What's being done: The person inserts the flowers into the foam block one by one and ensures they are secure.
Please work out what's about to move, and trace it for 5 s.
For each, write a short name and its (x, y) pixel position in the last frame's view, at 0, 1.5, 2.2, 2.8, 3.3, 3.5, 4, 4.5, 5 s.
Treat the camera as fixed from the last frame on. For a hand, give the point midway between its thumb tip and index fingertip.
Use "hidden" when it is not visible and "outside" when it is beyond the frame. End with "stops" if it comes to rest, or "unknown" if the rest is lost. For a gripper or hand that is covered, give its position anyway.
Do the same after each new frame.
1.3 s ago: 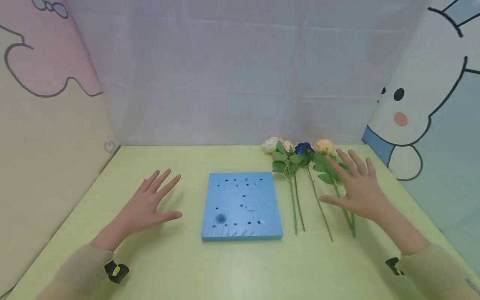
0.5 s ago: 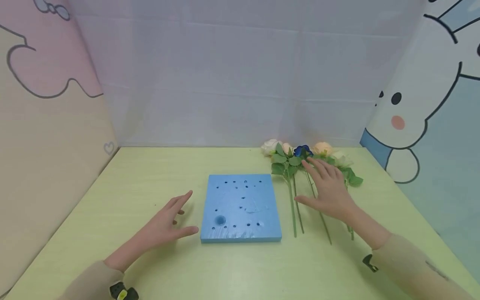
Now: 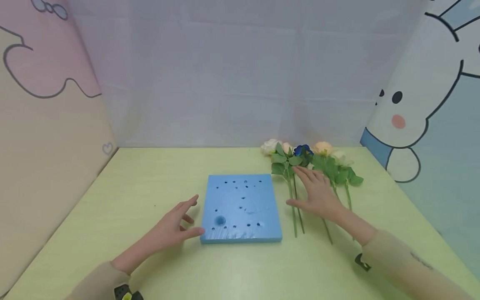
pale pink-white rose with leafy stem: (286, 171) (286, 171) (283, 170) (278, 167) (280, 148) (279, 141) (265, 124) (243, 119) (230, 120)
right hand: (289, 185) (284, 186) (283, 183) (281, 180) (283, 164) (281, 158) (262, 148) (241, 143) (228, 145)

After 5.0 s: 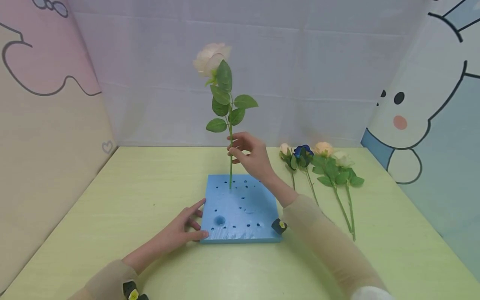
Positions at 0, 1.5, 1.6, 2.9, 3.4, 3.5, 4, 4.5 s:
pale pink-white rose with leafy stem: (229, 119) (210, 128) (210, 128) (208, 133) stops
right hand: (228, 145) (211, 155) (211, 156) (211, 166) (211, 166) (211, 166) (210, 166) (238, 159)

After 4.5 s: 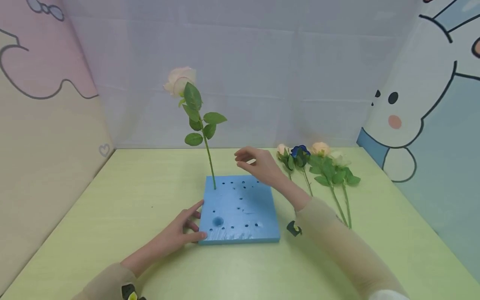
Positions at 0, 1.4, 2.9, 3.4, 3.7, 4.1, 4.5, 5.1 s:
peach rosebud with dark stem: (290, 178) (290, 178) (287, 180) (286, 173) (286, 165) (283, 144) (276, 132) (255, 125)
right hand: (235, 160) (293, 179) (286, 185) (286, 184) (286, 178) (282, 164) (272, 153) (250, 147)

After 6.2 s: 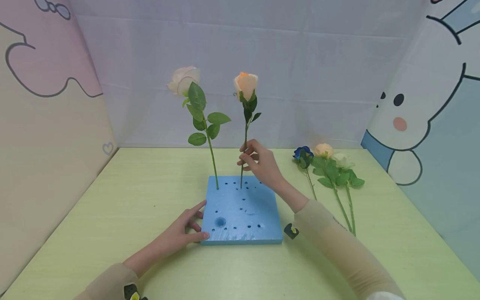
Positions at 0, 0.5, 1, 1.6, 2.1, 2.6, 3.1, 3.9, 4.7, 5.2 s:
right hand: (239, 154) (239, 156) (235, 158) (236, 159) (238, 159) (238, 160) (240, 160) (240, 161) (236, 164) (235, 164)

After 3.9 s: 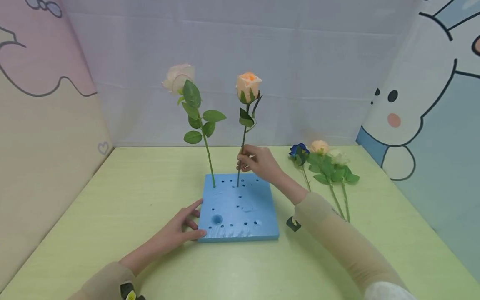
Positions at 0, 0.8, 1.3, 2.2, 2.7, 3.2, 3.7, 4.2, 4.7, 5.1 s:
peach rosebud with dark stem: (245, 130) (240, 133) stops

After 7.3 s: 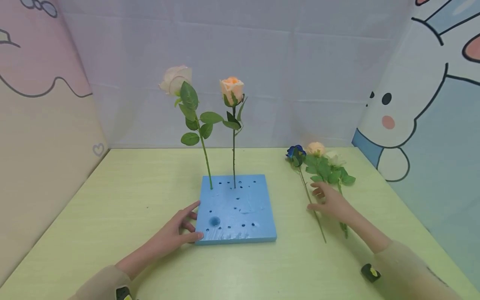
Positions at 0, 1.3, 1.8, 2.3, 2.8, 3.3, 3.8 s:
dark blue rose: (304, 181) (305, 181) (303, 176) (300, 163) (298, 152) (286, 143) (279, 129)
right hand: (308, 195) (310, 204) (308, 202) (305, 193) (299, 185) (284, 176) (271, 165)

